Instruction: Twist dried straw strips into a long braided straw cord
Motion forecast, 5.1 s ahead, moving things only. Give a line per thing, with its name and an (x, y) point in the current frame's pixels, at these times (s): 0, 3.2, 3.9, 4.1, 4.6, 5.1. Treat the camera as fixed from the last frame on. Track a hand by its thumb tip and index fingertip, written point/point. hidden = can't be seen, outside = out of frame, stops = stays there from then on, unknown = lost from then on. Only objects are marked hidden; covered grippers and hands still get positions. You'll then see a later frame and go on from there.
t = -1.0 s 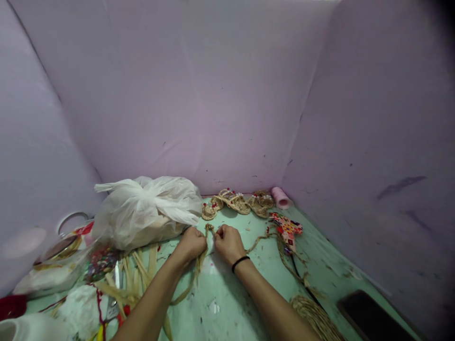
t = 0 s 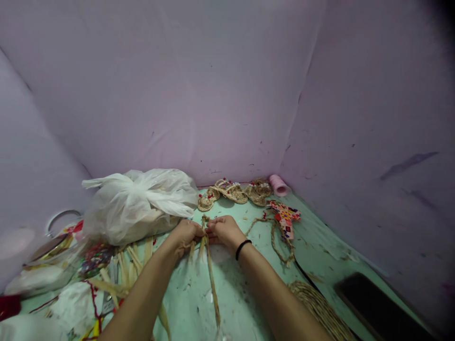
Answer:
left hand: (203, 235)/(199, 236) (205, 242)/(206, 242) unknown
right hand: (208, 228)/(207, 228) (208, 235)/(209, 235) (212, 235)/(209, 238) (211, 241)/(209, 245) (211, 225)/(210, 226) (205, 237)/(210, 238)

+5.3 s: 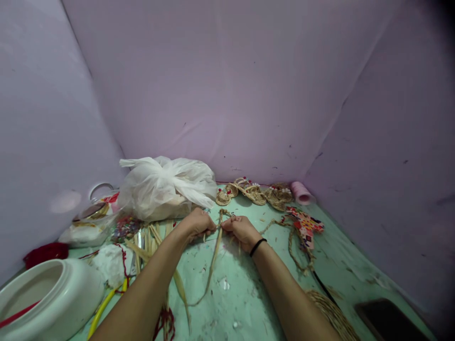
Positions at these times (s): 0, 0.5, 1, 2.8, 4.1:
dried straw strip: (179, 283) (174, 270) (161, 265) (240, 275) (247, 267)
left hand: (215, 229)/(215, 232) (149, 231)/(151, 231) (178, 236)/(177, 242) unknown

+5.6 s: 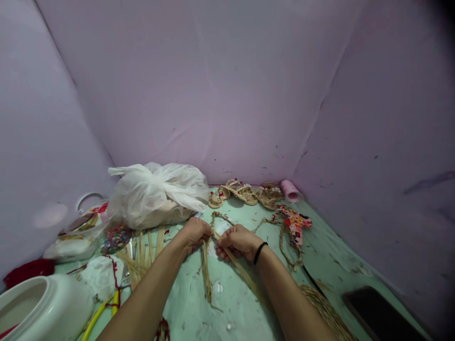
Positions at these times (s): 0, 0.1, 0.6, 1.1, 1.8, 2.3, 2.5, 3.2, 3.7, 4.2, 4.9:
dried straw strip: (242, 272) (242, 272) (243, 273) (242, 274) (235, 280) (234, 281) hidden hidden hidden (191, 289) (199, 292)
left hand: (213, 233)/(208, 233) (214, 233)/(208, 232) (215, 233)/(210, 234) (214, 233)/(209, 233) (207, 235)/(208, 237) (217, 235)/(216, 236) (208, 221)/(211, 224) (215, 234)/(209, 232) (211, 233)/(205, 232) (212, 233)/(207, 234) (191, 241)/(193, 246)
right hand: (218, 244)/(221, 247) (217, 245)/(221, 247) (218, 247)/(221, 247) (220, 248)/(222, 246) (213, 233)/(216, 234) (216, 230)/(220, 230) unknown

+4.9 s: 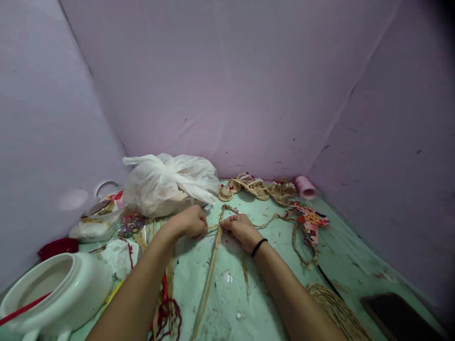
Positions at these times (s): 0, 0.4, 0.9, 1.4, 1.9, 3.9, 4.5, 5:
dried straw strip: (209, 279) (210, 280) (212, 278) (214, 278) (217, 278) (216, 279) (219, 281) (256, 279)
dried straw strip: (172, 232) (172, 232) (170, 256) (200, 252) (183, 258) hidden (208, 277) (207, 281)
left hand: (202, 231)/(203, 236) (160, 226)/(157, 229) (177, 230)/(177, 234) (211, 227)/(215, 228) (203, 215)/(204, 217) unknown

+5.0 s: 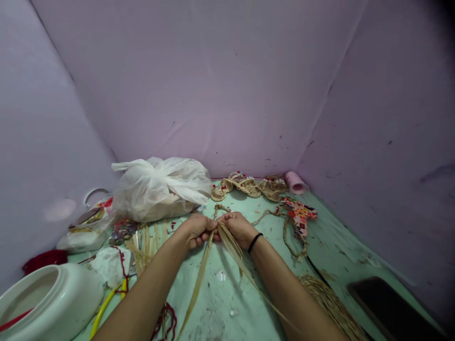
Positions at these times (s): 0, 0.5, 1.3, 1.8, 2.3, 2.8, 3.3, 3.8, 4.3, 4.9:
dried straw strip: (198, 281) (186, 269) (189, 257) (188, 260) (189, 259) (189, 261) (185, 267) (182, 269) stops
left hand: (221, 224)/(216, 231) (218, 227)/(216, 230) (212, 221)/(214, 215) (216, 226)/(217, 228) (215, 228)/(211, 230) (212, 225)/(207, 228) (214, 226)/(208, 227) (214, 227)/(209, 229) stops
right hand: (217, 228)/(218, 227) (217, 226)/(219, 228) (217, 226)/(220, 230) (217, 226)/(218, 230) (222, 229)/(220, 231) (211, 234)/(213, 233) (213, 227)/(213, 230) (218, 232)/(217, 236) (242, 213)/(238, 216) (212, 229)/(215, 235)

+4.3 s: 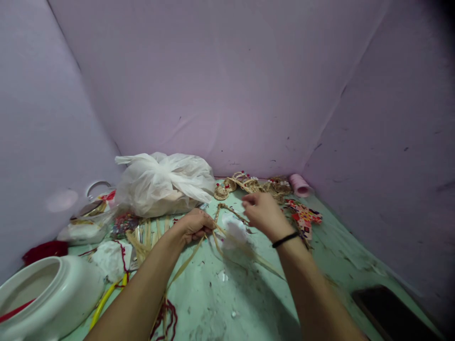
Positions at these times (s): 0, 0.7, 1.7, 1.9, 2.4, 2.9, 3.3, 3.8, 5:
dried straw strip: (184, 265) (183, 267) (184, 251) (184, 256) (245, 276) (252, 276) (252, 275) (249, 270) (244, 280)
left hand: (216, 227)/(211, 227) (216, 228)/(213, 228) (213, 231)/(210, 236) (211, 234)/(210, 241) (216, 227)/(217, 234) (199, 232)/(200, 234) (219, 229)/(223, 232) (217, 232)/(216, 235) (217, 232)/(212, 234)
right hand: (247, 213)/(243, 216) (215, 228)/(218, 234) (220, 230)/(220, 231) (220, 229)/(219, 230) (221, 229)/(222, 230) (220, 229)/(222, 232) stops

